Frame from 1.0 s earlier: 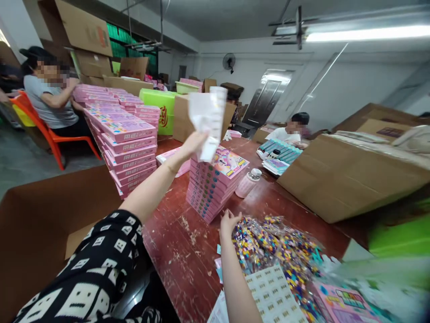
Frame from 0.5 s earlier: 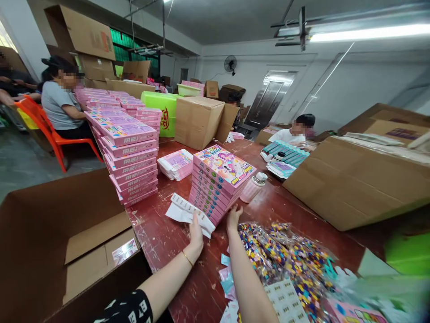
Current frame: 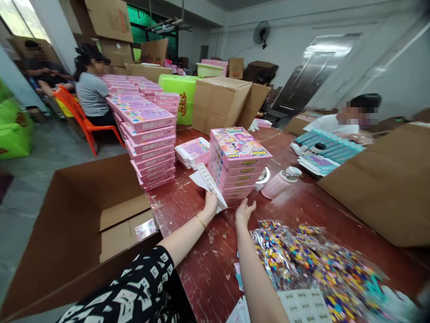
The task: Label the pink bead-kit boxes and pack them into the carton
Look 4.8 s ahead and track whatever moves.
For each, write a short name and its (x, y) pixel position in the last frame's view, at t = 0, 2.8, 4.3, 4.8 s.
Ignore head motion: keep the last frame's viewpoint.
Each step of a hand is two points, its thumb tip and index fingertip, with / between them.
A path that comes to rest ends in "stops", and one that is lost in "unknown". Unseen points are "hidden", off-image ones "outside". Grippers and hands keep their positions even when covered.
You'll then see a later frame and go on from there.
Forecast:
folded white label sheet: (208, 185) outside stops
single pink bead-kit box: (148, 117) (182, 196) (176, 172) (142, 122)
left hand: (219, 187)/(217, 183) (147, 183)/(151, 174) (144, 164)/(146, 157) (125, 116)/(104, 112)
right hand: (246, 197)/(254, 201) (298, 288)/(287, 271) (209, 243)/(257, 207) (229, 262)/(234, 246)

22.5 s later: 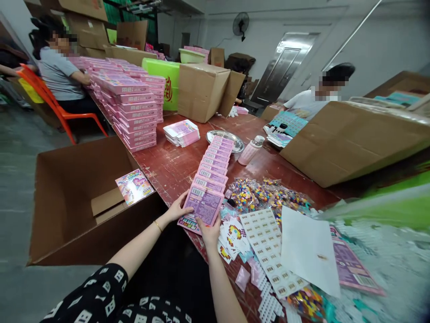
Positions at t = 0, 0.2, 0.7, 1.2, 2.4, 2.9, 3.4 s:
folded white label sheet: (309, 249) (309, 249) (309, 249) (336, 235) (243, 219) (219, 215) (191, 209)
left hand: (192, 210)/(191, 190) (192, 208)/(192, 190) (190, 213)/(187, 194) (190, 191)/(193, 185) unknown
right hand: (198, 217)/(214, 209) (198, 215)/(214, 208) (257, 258)/(263, 248) (351, 279)/(349, 273) (272, 236)/(270, 233) unknown

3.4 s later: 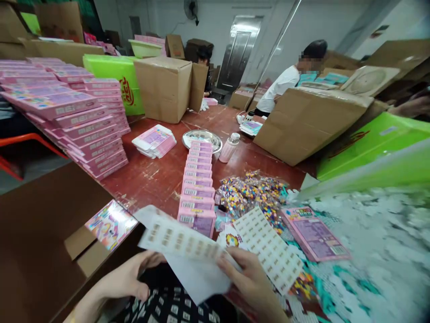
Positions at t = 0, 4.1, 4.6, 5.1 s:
folded white label sheet: (185, 251) (260, 264) (202, 252) (182, 225)
right hand: (219, 254)/(217, 264) (306, 288)/(305, 289) (243, 260)/(244, 269) (212, 242)/(213, 253)

